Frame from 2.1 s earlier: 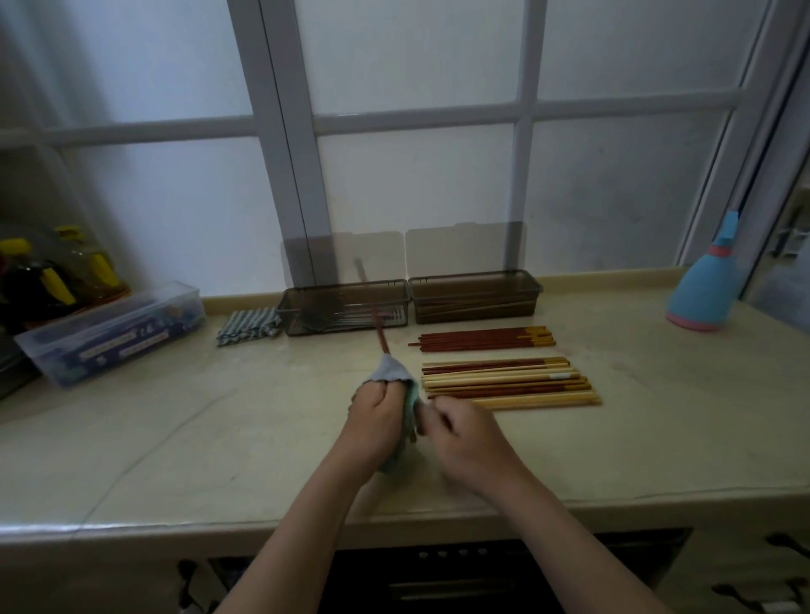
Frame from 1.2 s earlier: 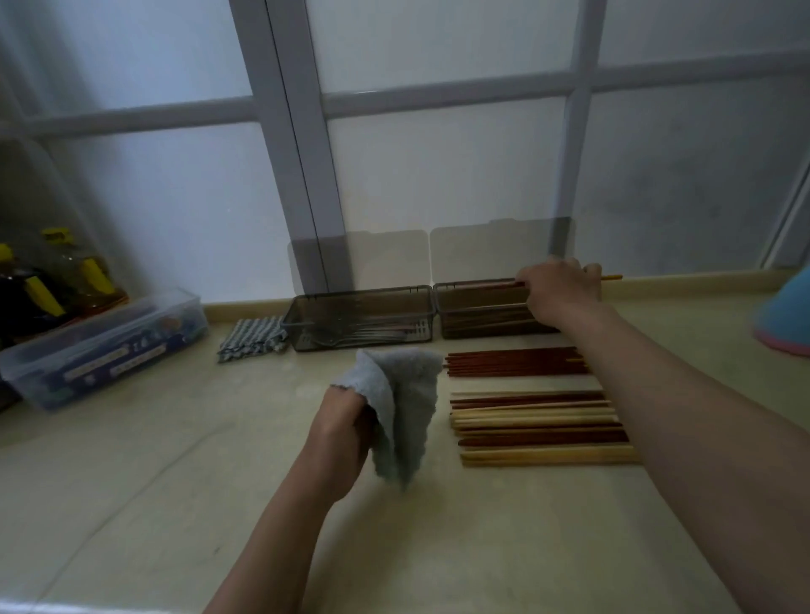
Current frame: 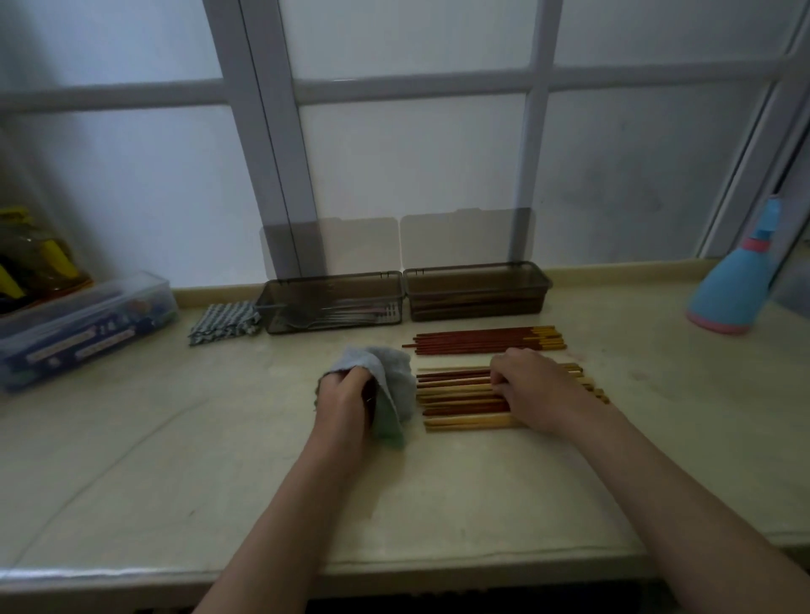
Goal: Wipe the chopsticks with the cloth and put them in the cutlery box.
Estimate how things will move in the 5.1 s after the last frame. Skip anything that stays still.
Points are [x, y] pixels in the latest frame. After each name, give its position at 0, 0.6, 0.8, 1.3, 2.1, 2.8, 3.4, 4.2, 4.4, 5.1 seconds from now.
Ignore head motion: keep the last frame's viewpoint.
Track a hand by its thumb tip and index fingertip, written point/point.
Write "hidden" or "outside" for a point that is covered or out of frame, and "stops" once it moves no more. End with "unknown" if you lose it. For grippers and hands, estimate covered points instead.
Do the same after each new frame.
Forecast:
blue-green cloth: [382, 386] [385, 375] [400, 385] [404, 388] [429, 408] [371, 353] [377, 351] [388, 355] [388, 355] [396, 366]
pale wooden chopstick: hidden [424, 385] [394, 363] [369, 332] [465, 304] [465, 289] hidden hidden hidden hidden
pale wooden chopstick: hidden hidden hidden hidden hidden hidden [492, 386] [445, 370] [426, 373] [377, 339]
left hand: [378, 364]/[386, 367] [369, 335]/[404, 353] [383, 351]/[410, 368] [390, 351]/[417, 369] [456, 380]/[465, 405] [364, 342]/[368, 348] [360, 313]/[388, 327] [373, 310]/[412, 336] [367, 312]/[407, 339] [373, 327]/[406, 354]
right hand: [491, 378]/[488, 382] [429, 386]/[429, 399] [411, 375]/[407, 389] [415, 390]/[399, 403] [474, 271]/[459, 274] [473, 282]/[458, 278] [493, 384]/[492, 385] [444, 365]/[444, 379] [430, 371]/[434, 386] [415, 383]/[407, 405]

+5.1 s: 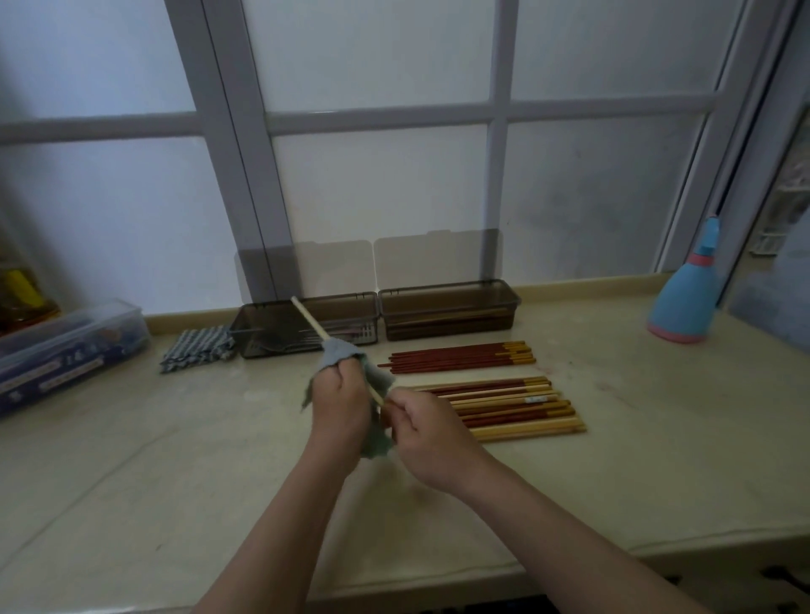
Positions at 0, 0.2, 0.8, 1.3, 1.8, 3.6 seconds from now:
blue-green cloth: [367, 386] [372, 403] [407, 456] [414, 470] [344, 410] [336, 407]
pale wooden chopstick: [348, 361] [354, 367] [415, 370] [429, 350] [449, 302] hidden
tan wooden chopstick: hidden hidden hidden hidden [469, 435] [486, 437]
left hand: [344, 349]/[378, 374] [364, 369]/[384, 387] [421, 403]/[431, 433] [427, 419]/[438, 439] [328, 374]/[354, 387] [334, 382]/[334, 360]
right hand: [386, 403]/[378, 425] [387, 397]/[384, 426] [417, 340]/[399, 348] [425, 329]/[419, 329] [455, 304]/[437, 302] [455, 428]/[455, 432]

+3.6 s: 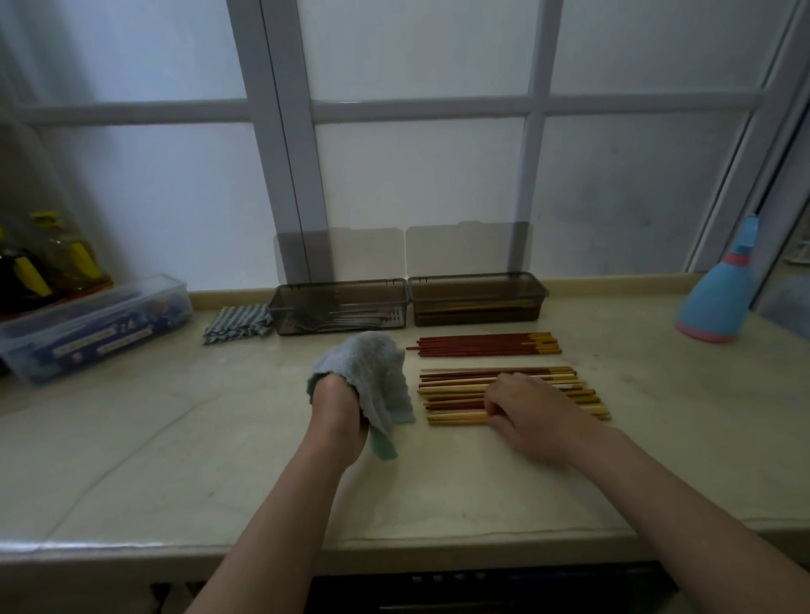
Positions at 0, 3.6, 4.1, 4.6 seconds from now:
blue-green cloth: [372, 380] hidden [366, 405] [384, 404]
tan wooden chopstick: [513, 417] [495, 284] hidden hidden
right hand: [482, 407]/[482, 411] [489, 292]/[465, 291] [480, 327]/[466, 327] [493, 410]/[489, 414]

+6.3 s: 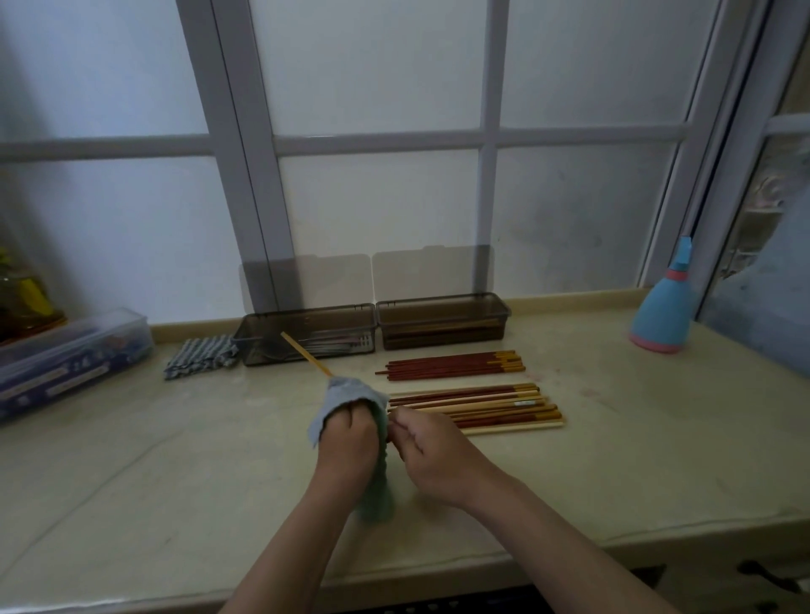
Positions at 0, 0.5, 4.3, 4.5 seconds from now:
blue-green cloth: hidden [370, 413] [346, 398] [372, 412]
tan wooden chopstick: [348, 389] [339, 356] hidden hidden
dark red chopstick: hidden hidden [382, 413] [355, 380]
right hand: [385, 421]/[380, 443] [390, 423]/[381, 438] [390, 415]/[385, 437] [382, 406]/[375, 424]

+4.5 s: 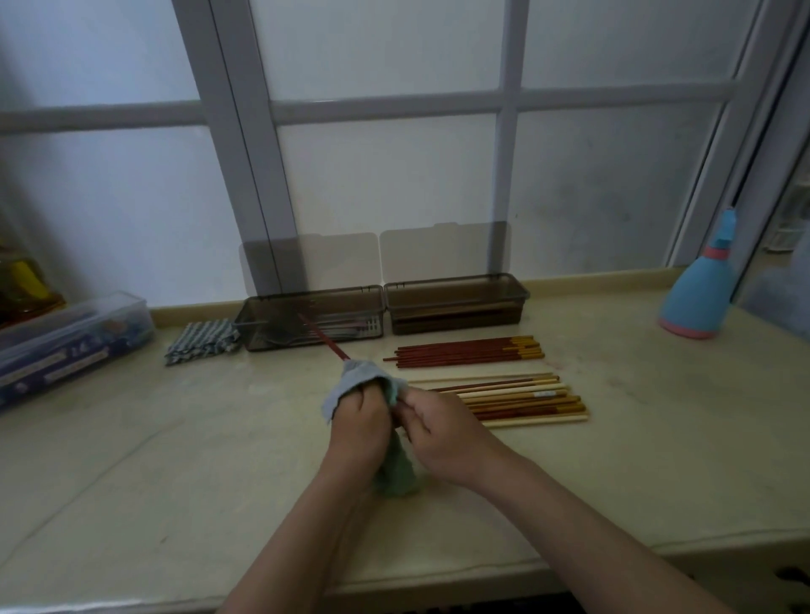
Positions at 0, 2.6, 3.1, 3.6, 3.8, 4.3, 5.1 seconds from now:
blue-green cloth: [380, 405] hidden hidden [363, 383] [367, 353] [354, 351] [353, 344]
pale wooden chopstick: [478, 376] [478, 376] [478, 376] [472, 381] [463, 352] [443, 358] [387, 368]
right hand: [390, 400]/[383, 419] [415, 332]/[398, 297] [452, 358]/[439, 356] [450, 376]/[444, 380] [442, 340]/[439, 347] [420, 346]/[414, 357] [390, 365]/[382, 377]

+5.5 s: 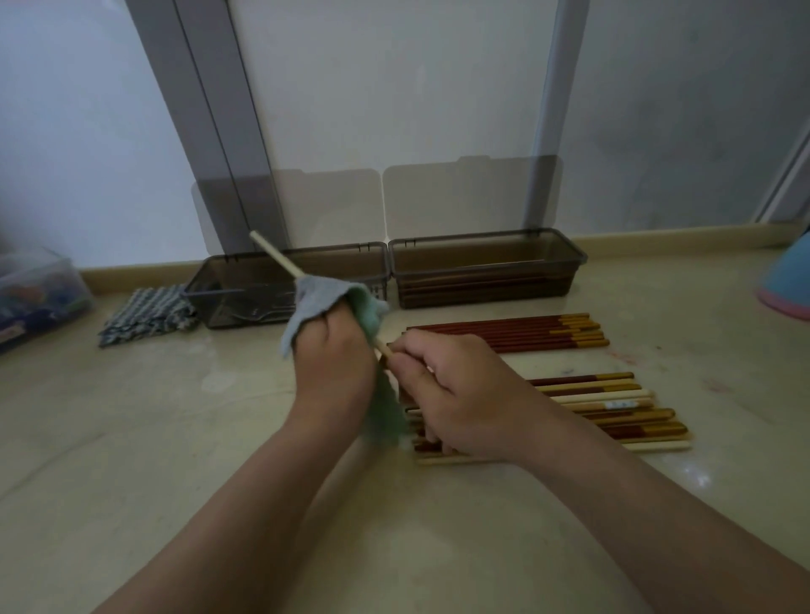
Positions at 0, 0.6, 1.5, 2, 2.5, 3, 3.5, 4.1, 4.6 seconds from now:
blue-green cloth: [361, 332] [431, 366] [363, 341] stops
pale wooden chopstick: [357, 325] [434, 331] [495, 263] hidden hidden hidden hidden hidden hidden
bunch of red chopsticks with yellow ends: [506, 333] [506, 333] [506, 333] [492, 360] [498, 372] [502, 379] stops
bunch of mixed wooden chopsticks: [551, 415] [551, 415] [551, 415] [551, 415] [523, 420] [529, 420] stops
pale wooden chopstick: [557, 452] [557, 452] [557, 452] [557, 452] [545, 449] [556, 497] stops
tan wooden chopstick: hidden hidden hidden hidden hidden [521, 394] [528, 400] [525, 392] [482, 372]
left hand: [321, 291]/[351, 298] [445, 335]/[468, 350] [366, 316]/[381, 331] [360, 314]/[371, 330] [362, 316]/[372, 336] [366, 317]/[375, 339] [367, 317]/[378, 340] [365, 318]/[380, 335] [343, 298]/[371, 313]
right hand: [394, 361]/[392, 388] [434, 302]/[414, 328] [505, 247]/[486, 246] [476, 347]/[473, 351] [494, 455]/[463, 346] [487, 420]/[466, 360] [490, 417]/[479, 401] [496, 395]/[480, 391] [443, 348]/[423, 347]

